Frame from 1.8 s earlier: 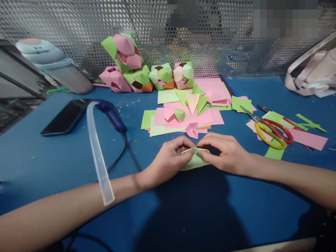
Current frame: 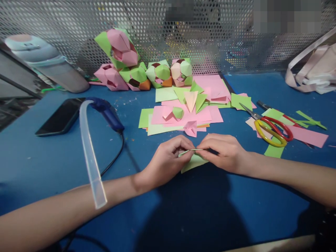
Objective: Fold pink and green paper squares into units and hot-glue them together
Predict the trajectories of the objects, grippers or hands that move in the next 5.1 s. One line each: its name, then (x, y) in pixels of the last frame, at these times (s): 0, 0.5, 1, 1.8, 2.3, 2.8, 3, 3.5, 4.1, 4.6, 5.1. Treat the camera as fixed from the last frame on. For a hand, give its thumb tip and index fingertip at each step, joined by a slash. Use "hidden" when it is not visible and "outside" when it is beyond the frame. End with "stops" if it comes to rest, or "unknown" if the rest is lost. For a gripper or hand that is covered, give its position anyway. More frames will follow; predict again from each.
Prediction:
light green folded paper: (193, 160) (192, 161) (192, 158) (191, 156) (193, 157) (198, 151) (197, 151) (195, 157) (196, 157) (197, 156) (194, 155)
left hand: (193, 151)/(192, 155) (193, 151)/(191, 154) (192, 151)/(191, 152) (192, 151)/(187, 148) (190, 153)/(192, 148) (195, 149)/(191, 142) (192, 144)/(190, 143) (193, 144)/(190, 147) (194, 145)/(194, 144) (194, 145)/(193, 145) (191, 143)/(190, 147)
right hand: (200, 153)/(198, 155) (200, 152)/(197, 155) (200, 147)/(197, 152) (200, 152)/(205, 153) (198, 151)/(204, 151) (201, 145)/(205, 146) (202, 144)/(206, 144) (202, 148)/(198, 150) (203, 149)/(195, 150) (203, 149)/(203, 146) (203, 148)/(201, 147)

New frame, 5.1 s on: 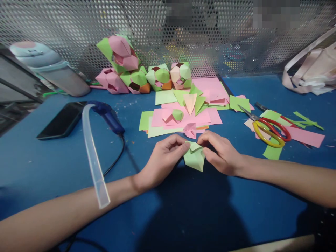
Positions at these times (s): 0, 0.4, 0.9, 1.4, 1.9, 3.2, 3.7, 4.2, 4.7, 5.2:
light green folded paper: (194, 156) (196, 157) (197, 157) (195, 157) (198, 159) (197, 158) (192, 149) (192, 158) stops
left hand: (191, 144)/(190, 148) (194, 147)/(194, 146) (193, 146)/(193, 146) (193, 147)/(196, 146) (194, 150)/(199, 147) (193, 151)/(186, 155) (192, 148)/(191, 144) (194, 152)/(192, 152) (192, 151)/(195, 150) (194, 149)/(195, 151)
right hand: (202, 150)/(201, 149) (199, 149)/(200, 150) (199, 148)/(200, 151) (197, 149)/(199, 151) (199, 148)/(201, 153) (198, 151)/(196, 153) (202, 148)/(197, 137) (200, 151)/(199, 152) (199, 157)/(197, 155) (201, 149)/(201, 151)

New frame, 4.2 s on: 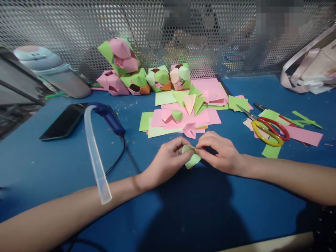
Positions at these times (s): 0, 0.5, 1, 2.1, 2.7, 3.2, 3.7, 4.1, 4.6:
right hand: (200, 150)/(198, 151) (198, 157)/(196, 154) (200, 149)/(200, 150) (203, 136)/(200, 148) (194, 149)/(197, 149) (196, 148)/(199, 150) stops

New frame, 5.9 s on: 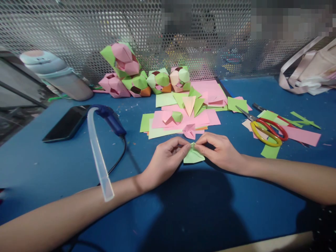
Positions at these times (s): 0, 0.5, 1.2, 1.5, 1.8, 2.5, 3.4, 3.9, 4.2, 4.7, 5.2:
light green folded paper: (194, 155) (195, 161) (193, 157) (192, 155) (190, 159) (191, 154) (199, 132) (201, 127) (200, 135) (198, 146) (198, 137)
pink folded paper unit: (190, 132) (190, 132) (190, 132) (190, 132) (190, 132) (190, 132) (190, 132) (189, 134) (186, 137) (186, 138) (183, 139)
left hand: (191, 146)/(191, 149) (193, 153)/(193, 157) (192, 151)/(188, 154) (190, 150)/(185, 153) (188, 153)/(184, 155) (187, 150)/(190, 148) (183, 134)/(187, 124) (186, 134)/(183, 136) (183, 134)/(180, 133) (181, 137)/(188, 133) (185, 136)/(185, 134)
right hand: (197, 146)/(198, 149) (197, 151)/(198, 155) (197, 149)/(199, 154) (196, 149)/(199, 153) (194, 152)/(197, 154) (196, 149)/(200, 154) (207, 130)/(208, 132) (207, 126)/(208, 126) (204, 132)/(204, 132) (202, 142)/(200, 142) (202, 133)/(202, 133)

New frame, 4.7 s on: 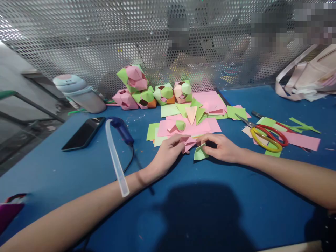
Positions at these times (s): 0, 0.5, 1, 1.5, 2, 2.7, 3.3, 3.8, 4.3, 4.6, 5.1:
light green folded paper: (200, 152) (200, 144) (200, 140) (200, 143) (196, 148) (193, 151) (192, 159) (192, 165) (190, 162) (188, 162) hidden
pink folded paper unit: (189, 144) (186, 145) (189, 148) (188, 150) (191, 150) (189, 151) (192, 153) (197, 164) stops
left hand: (184, 144)/(191, 140) (188, 143)/(188, 141) (190, 145)/(188, 144) (190, 146)/(187, 146) (191, 149)/(188, 145) (191, 148)/(191, 145) (194, 151)/(191, 148) (198, 162)/(196, 154) (196, 156)/(198, 154) (195, 156)/(197, 152) (194, 156)/(194, 153)
right hand: (204, 148)/(202, 148) (204, 140)/(204, 140) (206, 137)/(208, 138) (204, 139)/(207, 141) (197, 147)/(199, 147) (195, 149)/(201, 154) (199, 147)/(200, 149) (201, 156)/(200, 157) (200, 154)/(200, 155) (198, 154)/(200, 154) (197, 154)/(200, 158)

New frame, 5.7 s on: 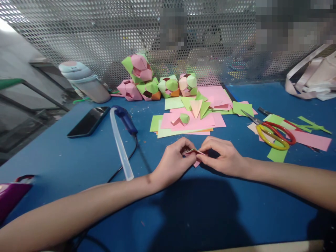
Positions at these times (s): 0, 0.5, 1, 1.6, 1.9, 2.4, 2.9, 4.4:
light green folded paper: hidden (195, 149) (196, 145) (196, 155) (201, 156) (203, 162) (202, 150) (206, 161)
pink folded paper unit: (196, 158) (198, 158) (198, 157) (196, 151) (197, 154) (199, 158) (197, 151) (199, 158)
left hand: (194, 155)/(195, 153) (196, 153)/(195, 154) (199, 149)/(194, 152) (195, 148)/(192, 149) (198, 148)/(196, 149) (199, 151)/(197, 155) (198, 144)/(195, 147) (200, 149)/(201, 152)
right hand: (200, 156)/(202, 157) (202, 150)/(206, 157) (201, 149)/(204, 152) (200, 149)/(204, 149) (202, 148)/(205, 152) (203, 146)/(204, 152) (201, 144)/(206, 147) (202, 148)/(203, 153)

